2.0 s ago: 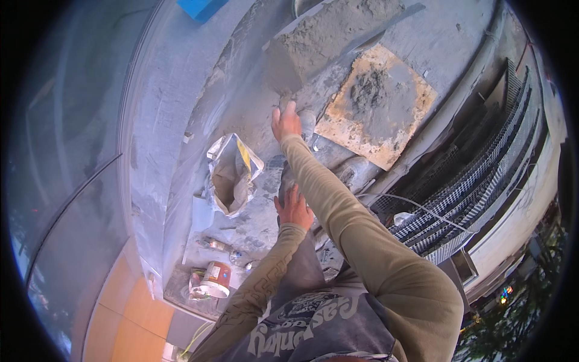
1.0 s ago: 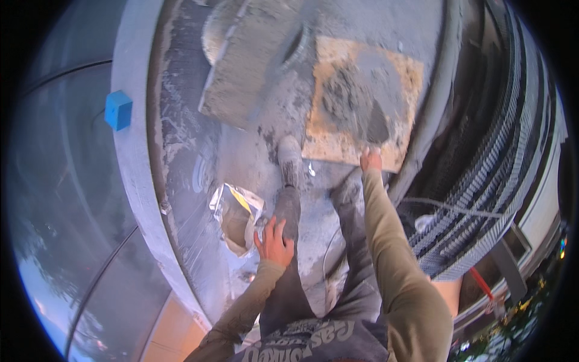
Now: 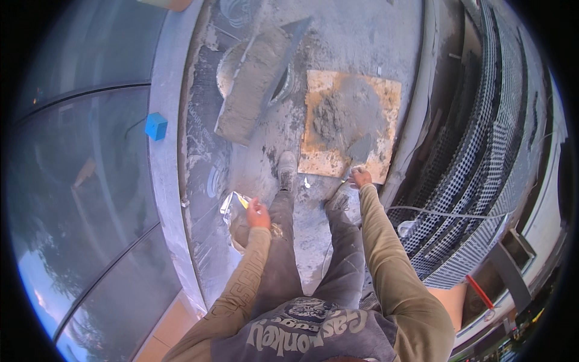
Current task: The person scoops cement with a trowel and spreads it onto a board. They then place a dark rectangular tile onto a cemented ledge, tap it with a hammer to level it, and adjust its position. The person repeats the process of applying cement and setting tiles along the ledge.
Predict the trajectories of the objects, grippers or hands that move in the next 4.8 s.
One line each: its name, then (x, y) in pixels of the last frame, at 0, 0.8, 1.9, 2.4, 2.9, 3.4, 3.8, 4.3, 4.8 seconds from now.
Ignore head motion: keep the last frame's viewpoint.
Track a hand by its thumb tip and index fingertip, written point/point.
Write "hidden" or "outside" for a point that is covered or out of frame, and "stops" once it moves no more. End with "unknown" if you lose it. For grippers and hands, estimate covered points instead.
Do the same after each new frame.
steel trowel: (359, 151) (346, 114) (364, 125) (353, 130) (328, 22) (316, 18) (323, 17) (313, 55) (304, 70)
left hand: (263, 204)/(256, 198) (250, 159)/(252, 158) (325, 191)/(332, 182) (324, 182)/(330, 175) (306, 182)/(308, 173) (321, 175)/(324, 166) stops
right hand: (351, 170)/(352, 169) (352, 120)/(360, 126) (368, 142)/(372, 139) (359, 147)/(362, 150) (360, 45)/(362, 37) (355, 28)/(352, 22) (360, 35)/(359, 26) (338, 73)/(339, 74) (330, 92)/(335, 87)

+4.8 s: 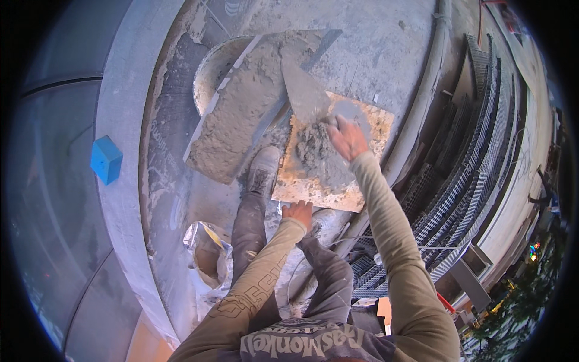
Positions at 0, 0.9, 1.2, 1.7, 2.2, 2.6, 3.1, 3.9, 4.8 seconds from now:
steel trowel: (307, 98) (340, 179) (340, 179) hidden hidden hidden hidden hidden hidden
dark stone tile with mitred end: (251, 100) (251, 100) (255, 98) (331, 214) outside outside outside outside outside
left hand: (306, 220)/(308, 209) (200, 203)/(207, 201) (184, 161)/(203, 150) (173, 148)/(202, 153) (374, 335)/(357, 321) outside outside outside outside
right hand: (332, 129)/(333, 120) (342, 64)/(331, 65) (338, 37)/(329, 39) (422, 237)/(415, 222) outside outside outside outside outside

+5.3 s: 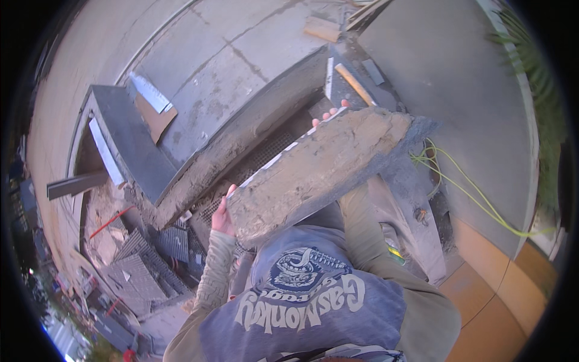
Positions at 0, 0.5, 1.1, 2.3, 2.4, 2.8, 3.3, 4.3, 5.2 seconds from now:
dark stone tile with mitred end: (321, 170) (293, 154) (280, 125) (288, 126) (289, 127) (290, 127) (291, 126) (311, 119) (310, 121)
wooden-handled mallet: (358, 88) (358, 88) (358, 88) (358, 88) (358, 88) (358, 88) (365, 93) (375, 102) (357, 68)
left hand: (223, 197)/(237, 187) (216, 185)/(227, 175) (226, 175)/(246, 177) (239, 169)/(255, 179) (241, 169)/(257, 178) (241, 174)/(254, 179) (237, 177)/(247, 181) (322, 102)/(318, 76) (322, 101)/(317, 77)
right hand: (363, 120)/(345, 104) (323, 120)/(312, 111) (324, 102)/(319, 106) (324, 110)/(330, 127) (326, 111)/(330, 126) (338, 83)/(346, 84) (326, 78)/(333, 77) (368, 119)/(365, 126) (344, 110)/(349, 104)

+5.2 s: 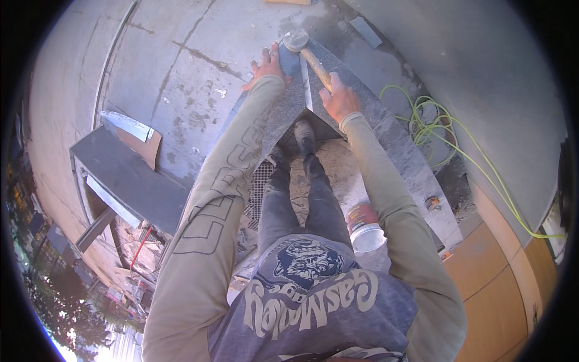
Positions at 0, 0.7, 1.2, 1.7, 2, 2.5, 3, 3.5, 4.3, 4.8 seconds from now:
dark stone tile with mitred end: (279, 113) (243, 120) (245, 119) (244, 117) (244, 118) (243, 118) (259, 117) (262, 118) stops
wooden-handled mallet: (313, 62) (301, 78) (309, 77) (313, 72) (311, 75) (303, 80) (287, 96) (279, 98) (263, 93) (265, 88)
left hand: (291, 79)/(275, 45) (304, 85)/(264, 53) (303, 84)/(265, 54) (302, 84)/(264, 54) (302, 85)/(264, 55) (303, 87)/(265, 55) (229, 168)/(221, 183) (220, 163)/(213, 176) (214, 160)/(222, 174) (207, 162)/(220, 164)

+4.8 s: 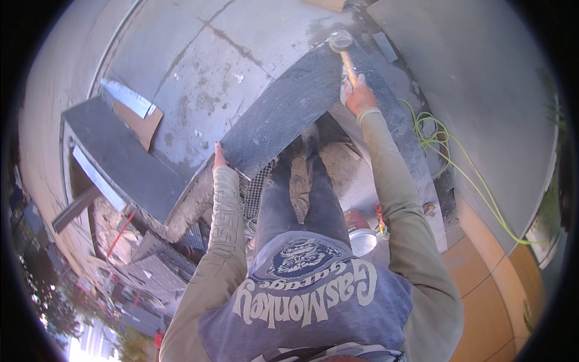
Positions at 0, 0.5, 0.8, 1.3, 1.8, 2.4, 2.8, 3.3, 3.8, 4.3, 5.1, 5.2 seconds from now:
wooden-handled mallet: (347, 62) (338, 60) (338, 59) (350, 64) (350, 63) (350, 67) (352, 74) (346, 76) (352, 52) (355, 50) (351, 50) (350, 52)
left hand: (217, 143)/(227, 149) (214, 143)/(227, 150) (214, 143)/(229, 150) (235, 136)/(230, 152) (242, 141)/(219, 160) (243, 141)/(220, 160) (243, 140)/(219, 160) (243, 141)/(221, 160) (243, 140)/(221, 159) (244, 141)/(220, 160) (235, 141)/(227, 155) (224, 145)/(225, 157)
right hand: (348, 82)/(358, 82) (341, 84)/(350, 83) (340, 84)/(349, 80) (352, 86)/(360, 78) (353, 76)/(363, 77) (355, 84)/(364, 82) (358, 90)/(366, 87) (352, 94)/(361, 90) (354, 72)/(364, 67) (359, 69)/(368, 64) (357, 62)/(368, 61) (353, 67)/(365, 68)

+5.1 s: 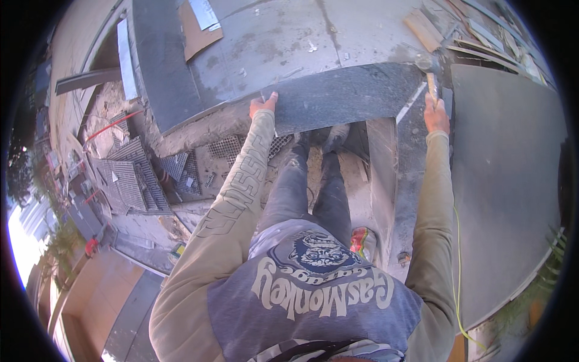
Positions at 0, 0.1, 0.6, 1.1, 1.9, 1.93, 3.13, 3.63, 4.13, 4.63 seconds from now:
dark stone tile with mitred end: (344, 95) (337, 95) (341, 96) (338, 88) (361, 101) (361, 100) (350, 84) (341, 93) stops
wooden-handled mallet: (431, 82) (429, 84) (421, 165) (413, 176) (413, 176) (413, 176) (413, 176) (413, 176) hidden hidden
left hand: (278, 94)/(260, 102) (266, 92)/(257, 104) (269, 85)/(260, 102) (260, 81)/(258, 100) (390, 80)/(416, 71) (396, 76)/(422, 70) (367, 130)/(376, 121) (271, 125)/(274, 128) (269, 113)/(269, 120) (269, 113)/(268, 120)
right hand: (428, 96)/(436, 101) (424, 97)/(430, 105) (411, 170)/(414, 180) (395, 167)/(397, 171) (334, 111)/(333, 117) (334, 110)/(333, 117) (340, 108)/(346, 114) (342, 115)/(336, 123) (423, 86)/(428, 82) (421, 86)/(425, 83)

